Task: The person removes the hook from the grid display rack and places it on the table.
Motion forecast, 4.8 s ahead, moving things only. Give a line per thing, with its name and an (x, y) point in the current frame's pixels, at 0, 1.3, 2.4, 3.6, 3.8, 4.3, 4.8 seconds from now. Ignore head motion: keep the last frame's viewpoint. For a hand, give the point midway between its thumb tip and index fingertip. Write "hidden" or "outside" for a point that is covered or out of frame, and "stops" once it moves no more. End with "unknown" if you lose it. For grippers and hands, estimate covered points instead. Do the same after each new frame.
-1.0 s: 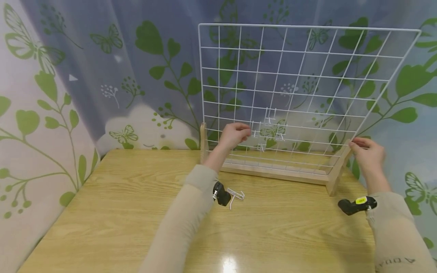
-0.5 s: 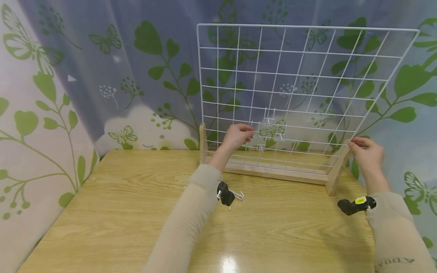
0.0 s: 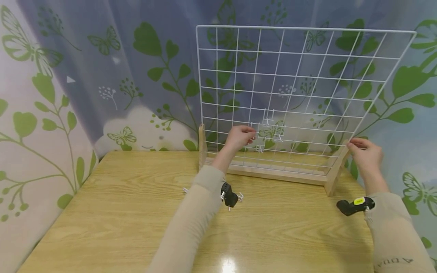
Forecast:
white metal hook: (255, 133) (255, 131) (237, 138) (221, 168) (221, 172) (216, 186) (216, 196)
left hand: (254, 133) (254, 129) (236, 139) (223, 169) (220, 174) (217, 187) (215, 196)

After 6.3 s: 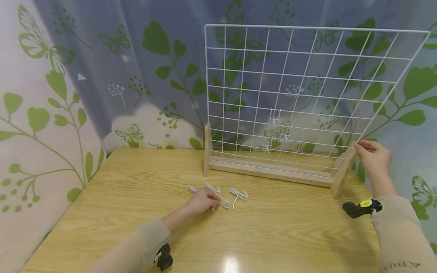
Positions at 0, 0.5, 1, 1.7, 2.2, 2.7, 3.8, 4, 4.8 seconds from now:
left hand: (220, 199) (220, 201) (219, 201) (221, 182) (226, 170) (234, 159) (253, 132) (255, 128) (267, 119)

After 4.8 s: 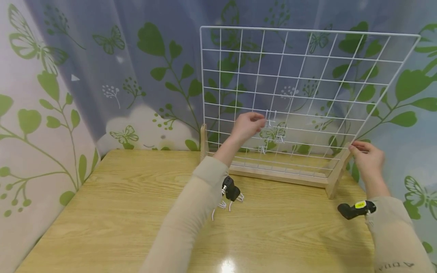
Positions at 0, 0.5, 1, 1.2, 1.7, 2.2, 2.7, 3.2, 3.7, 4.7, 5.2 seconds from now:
white metal hook: (270, 121) (271, 120) (271, 121) (271, 120) (273, 120) (273, 116) (271, 115) (263, 115) (246, 121) (240, 150) (232, 159)
left hand: (263, 121) (267, 118) (269, 120) (269, 120) (270, 121) (272, 117) (269, 116) (260, 117) (244, 122) (239, 151) (230, 161)

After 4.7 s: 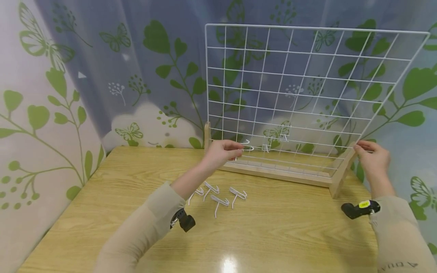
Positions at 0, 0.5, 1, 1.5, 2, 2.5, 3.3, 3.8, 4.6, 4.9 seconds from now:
white metal hook: (244, 148) (235, 158) (221, 166) (208, 180) (203, 194) (204, 201) stops
left hand: (242, 149) (234, 159) (221, 168) (208, 181) (205, 192) (203, 200) (204, 201) (202, 203) (202, 200) (204, 197)

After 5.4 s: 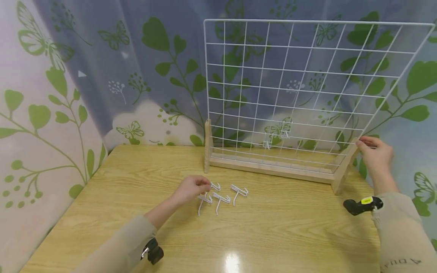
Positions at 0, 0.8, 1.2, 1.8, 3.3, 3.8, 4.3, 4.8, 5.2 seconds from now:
left hand: (211, 184) (233, 165) (242, 154) (252, 143) (265, 141) (268, 143) (269, 143) (268, 142) (268, 140)

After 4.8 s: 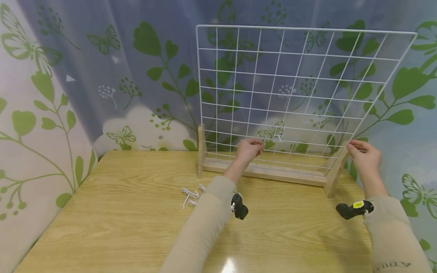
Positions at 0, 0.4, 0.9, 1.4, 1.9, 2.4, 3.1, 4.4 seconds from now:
white metal hook: (262, 147) (261, 145) (258, 147) (249, 150) (237, 160) (238, 184) (246, 204) (251, 208)
left hand: (261, 145) (261, 144) (256, 147) (248, 153) (237, 163) (236, 184) (243, 204) (247, 206)

